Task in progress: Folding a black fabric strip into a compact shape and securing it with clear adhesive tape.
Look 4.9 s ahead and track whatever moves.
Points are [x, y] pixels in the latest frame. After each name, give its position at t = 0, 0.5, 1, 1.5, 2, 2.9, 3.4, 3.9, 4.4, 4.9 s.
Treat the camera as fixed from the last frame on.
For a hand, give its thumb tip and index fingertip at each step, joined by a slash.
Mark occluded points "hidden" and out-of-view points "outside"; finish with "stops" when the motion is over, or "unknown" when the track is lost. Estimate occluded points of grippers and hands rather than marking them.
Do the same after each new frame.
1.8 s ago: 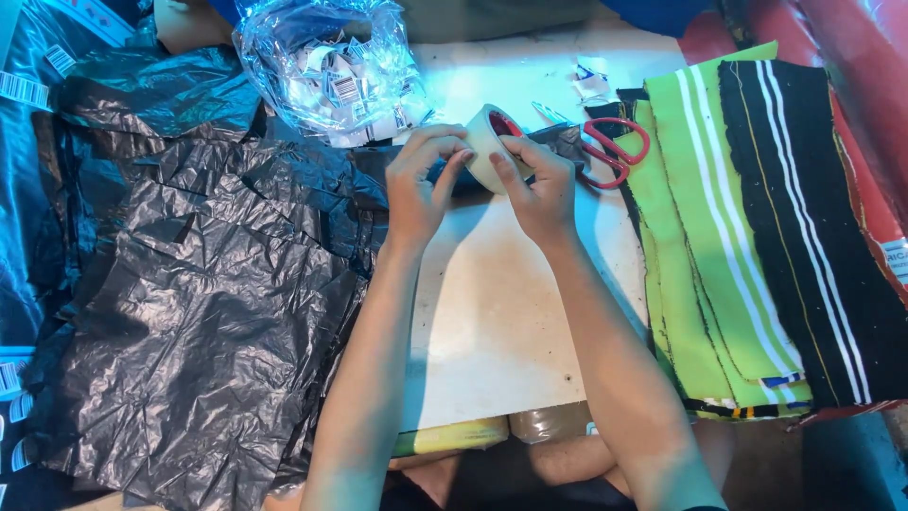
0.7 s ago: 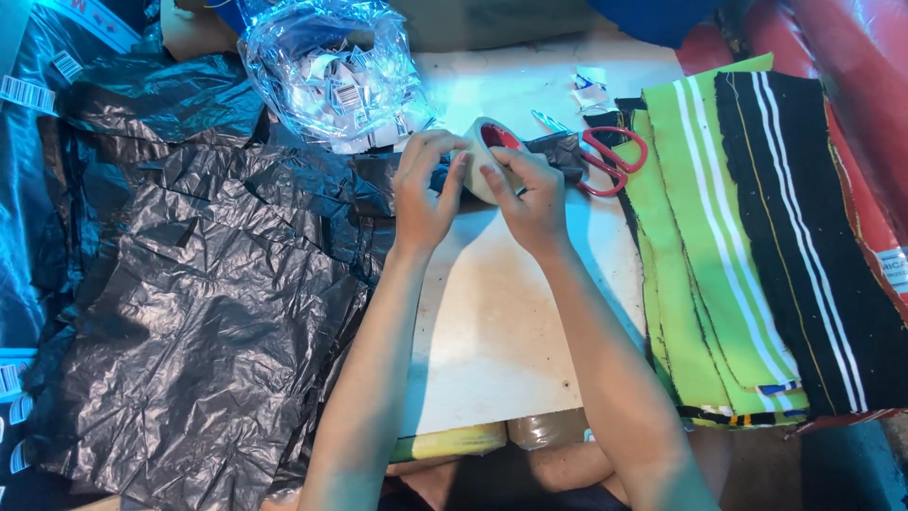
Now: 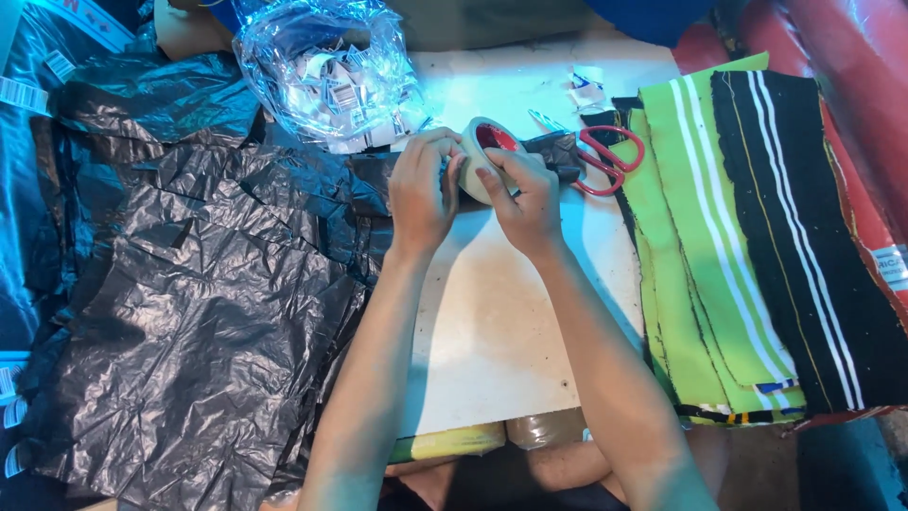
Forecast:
clear tape roll with red core: [491, 159] [491, 155] [490, 154] [504, 148] [513, 136] [505, 139] [497, 166] [483, 151] [497, 123] [477, 110]
red-handled scissors: [590, 150] [590, 150] [590, 150] [590, 150] [590, 150] [586, 142] [609, 112] [540, 137] [575, 116] [531, 171]
left hand: [461, 151]/[462, 153] [450, 143]/[460, 140] [456, 146]/[456, 143] [466, 143]/[469, 151] [441, 129]/[446, 134] [428, 130]/[437, 131] [428, 130]/[438, 130] [405, 140]/[417, 137] [421, 138]/[427, 130] [412, 132]/[415, 132]
right hand: [482, 160]/[474, 160] [486, 160]/[493, 162] [488, 155]/[506, 150] [501, 143]/[541, 113] [553, 124]/[553, 105] [599, 133]/[594, 122] [606, 146]/[633, 116] [515, 148]/[523, 157] [550, 120]/[550, 115] [510, 172]/[520, 197]

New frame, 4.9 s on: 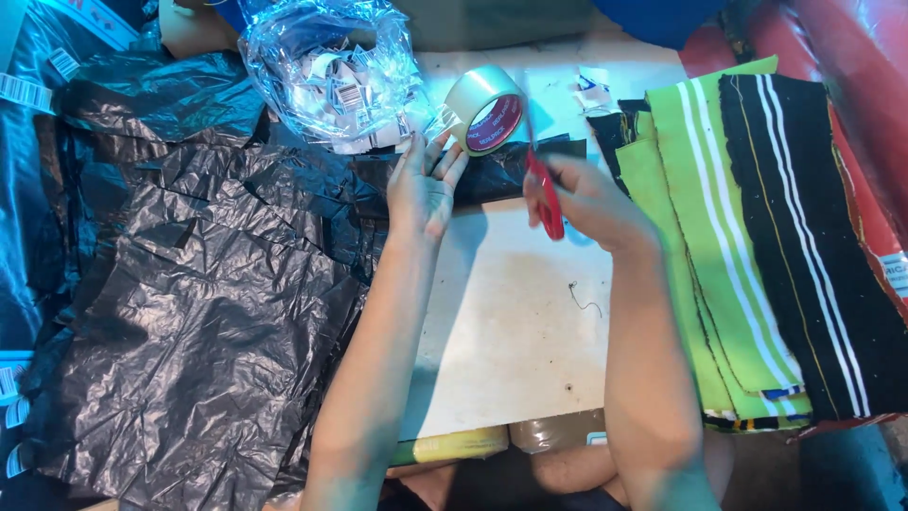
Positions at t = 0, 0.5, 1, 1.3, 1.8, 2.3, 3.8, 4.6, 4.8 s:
clear tape roll with red core: [484, 111] [489, 113] [492, 113] [499, 118] [499, 119] [498, 117] [465, 94] stops
red-handled scissors: [539, 173] [489, 201] [479, 186] [479, 182] [478, 178] [477, 177] [509, 182] [592, 150] [592, 150]
short piece of clear tape: hidden hidden hidden hidden hidden hidden [419, 146] [455, 142] [485, 152]
left hand: [419, 133]/[421, 133] [417, 131]/[424, 130] [422, 130]/[428, 128] [427, 131]/[433, 132] [429, 132]/[435, 131] [426, 133]/[432, 131] [405, 141]/[413, 140] [457, 141]/[471, 145] [478, 151]/[494, 156]
right hand: [518, 174]/[527, 199] [472, 214]/[483, 233] [464, 201]/[469, 215] [466, 199]/[469, 212] [462, 193]/[469, 209] [463, 191]/[468, 209] [493, 183]/[493, 192] [517, 151]/[522, 135] [522, 134]/[486, 150]

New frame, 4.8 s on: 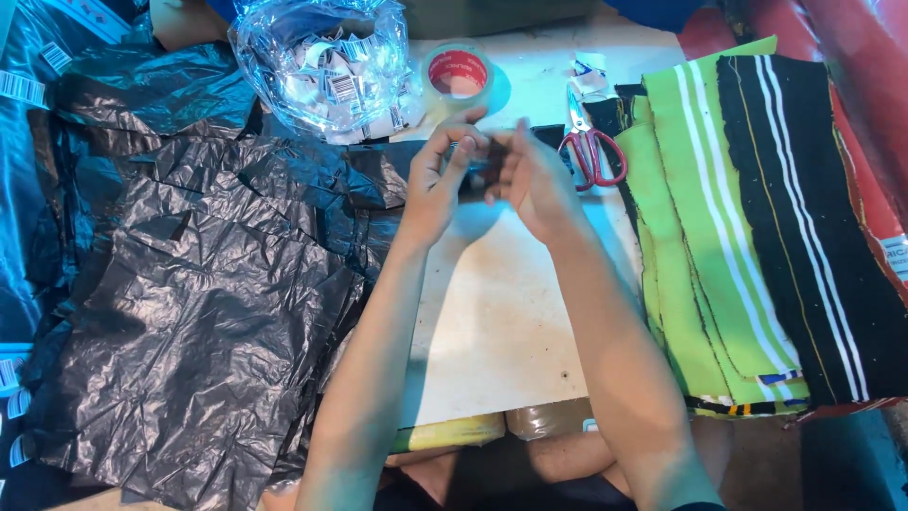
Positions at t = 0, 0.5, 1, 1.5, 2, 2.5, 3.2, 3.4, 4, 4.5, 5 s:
short piece of clear tape: [477, 139] [496, 164] [501, 141] [483, 145] [486, 141] [477, 140] [472, 142] [473, 143] [485, 146] stops
left hand: [469, 139]/[486, 143] [487, 154]/[502, 170] [485, 159]/[479, 131] [480, 168]/[473, 149] [471, 163]/[470, 146] [459, 161]/[464, 137] [461, 168]/[474, 154] [462, 168]/[473, 155] [462, 168]/[474, 153] stops
right hand: [515, 120]/[479, 138] [504, 164]/[494, 176] [546, 108]/[528, 116] [506, 123]/[498, 127] [513, 127]/[504, 134] [508, 135]/[497, 139] [499, 134]/[492, 147] [502, 135]/[498, 147] [505, 127]/[526, 145] [515, 123]/[524, 140] [511, 134]/[524, 142]

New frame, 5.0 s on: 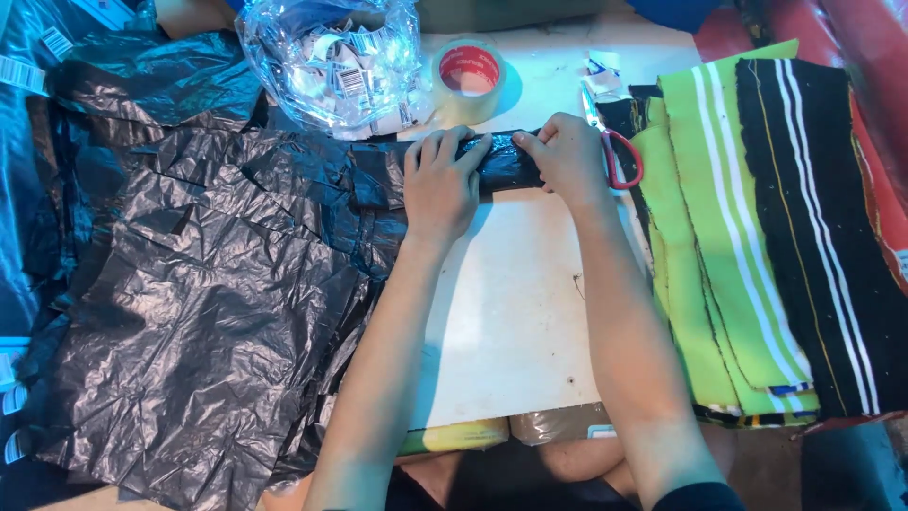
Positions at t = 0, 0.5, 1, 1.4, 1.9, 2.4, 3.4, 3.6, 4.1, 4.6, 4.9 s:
clear tape roll with red core: [468, 80] [468, 80] [468, 80] [468, 80] [468, 80] [468, 80] [471, 80] [473, 79] [477, 78] [489, 72] [490, 73]
left hand: [472, 170]/[486, 143] [476, 168]/[486, 144] [487, 165]/[487, 147] [478, 158]/[471, 124] [484, 164]/[475, 130] [480, 163]/[471, 127] [427, 104]/[410, 60] [419, 100]/[412, 62] [424, 103]/[416, 64] [416, 103]/[416, 69] [422, 99]/[417, 72]
right hand: [525, 132]/[538, 141] [520, 136]/[534, 143] [504, 137]/[533, 145] [504, 128]/[534, 149] [507, 112]/[530, 151] [477, 109]/[478, 64] [467, 118]/[474, 93] [465, 118]/[475, 93] [471, 118]/[478, 94] [478, 115]/[482, 93] [477, 113]/[481, 92]

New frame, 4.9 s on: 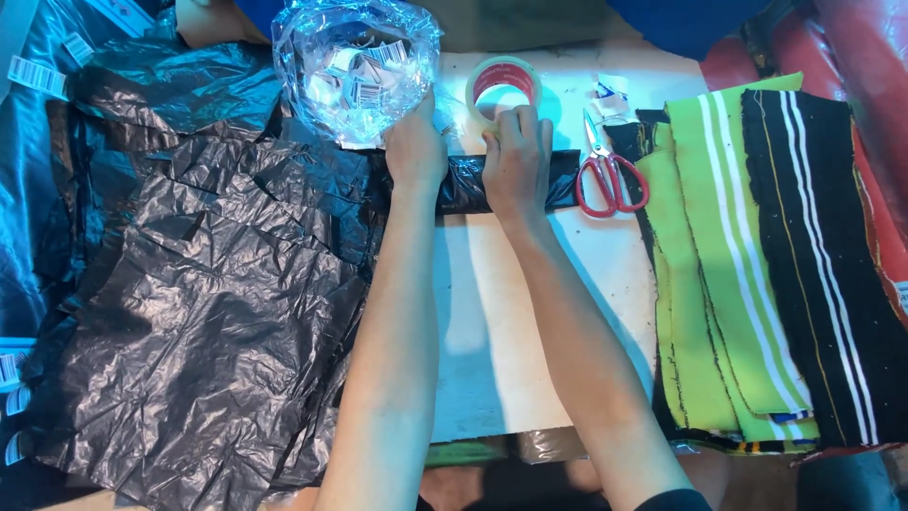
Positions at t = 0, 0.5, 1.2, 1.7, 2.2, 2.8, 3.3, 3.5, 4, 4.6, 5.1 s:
clear tape roll with red core: [502, 94] [497, 114] [502, 122] [546, 124] [523, 120] [507, 137] [510, 143] [513, 142] [498, 132] [508, 102] [473, 68]
red-handled scissors: [603, 163] [603, 163] [603, 163] [603, 163] [603, 163] [603, 163] [603, 163] [603, 163] [603, 163] [624, 148] [566, 168]
clear plastic bag of barcode labels: [356, 71] [361, 71] [370, 70] [330, 66] [337, 71] stops
left hand: [434, 115]/[430, 89] [431, 124]/[431, 87] [436, 129]/[438, 100] [421, 115]/[407, 66] [473, 107]/[473, 81] [463, 132]/[471, 125] [467, 142]/[478, 143] [468, 143]/[474, 142] [477, 143]/[444, 132] [474, 124]/[446, 128] [438, 120]/[438, 109]
right hand: [487, 131]/[493, 111] [471, 139]/[495, 116] [480, 140]/[493, 136] [542, 136]/[555, 123] [556, 140]/[547, 131] [537, 137]/[536, 147] [526, 131]/[539, 149] [525, 129]/[539, 142] [576, 124]/[585, 124] [628, 173]/[641, 156] [562, 202]/[578, 154]

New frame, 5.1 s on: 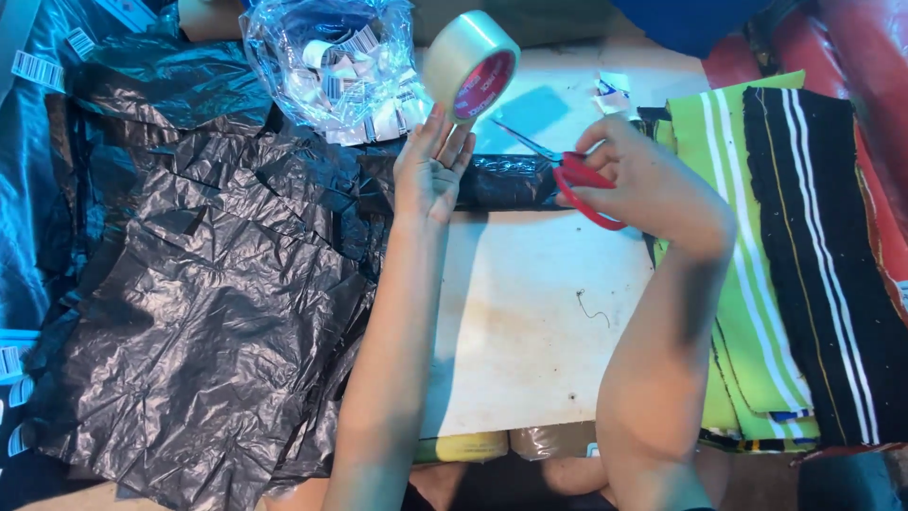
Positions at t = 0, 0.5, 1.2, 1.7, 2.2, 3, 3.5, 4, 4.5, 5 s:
clear tape roll with red core: [471, 67] [459, 57] [484, 64] [485, 66] [481, 62] [472, 61] [465, 60] [549, 85] [636, 163] [598, 154]
red-handled scissors: [563, 168] [509, 178] [474, 165] [474, 165] [477, 165] [475, 167] [601, 155] [601, 165] stops
left hand: [436, 118]/[437, 108] [428, 107]/[422, 113] [445, 113]/[434, 121] [446, 113]/[434, 118] [441, 117]/[432, 119] [449, 112]/[425, 114] [444, 118]/[408, 108] [522, 143]/[459, 107] [492, 120]/[509, 120] [519, 142]/[521, 134]
right hand: [559, 201]/[576, 153] [504, 226]/[507, 159] [470, 191]/[474, 142] [471, 188]/[470, 153] [475, 192]/[473, 155] [463, 195]/[468, 161] [596, 167]/[625, 137] [621, 64]/[593, 66] [658, 99]/[670, 108] [609, 92]/[598, 97]

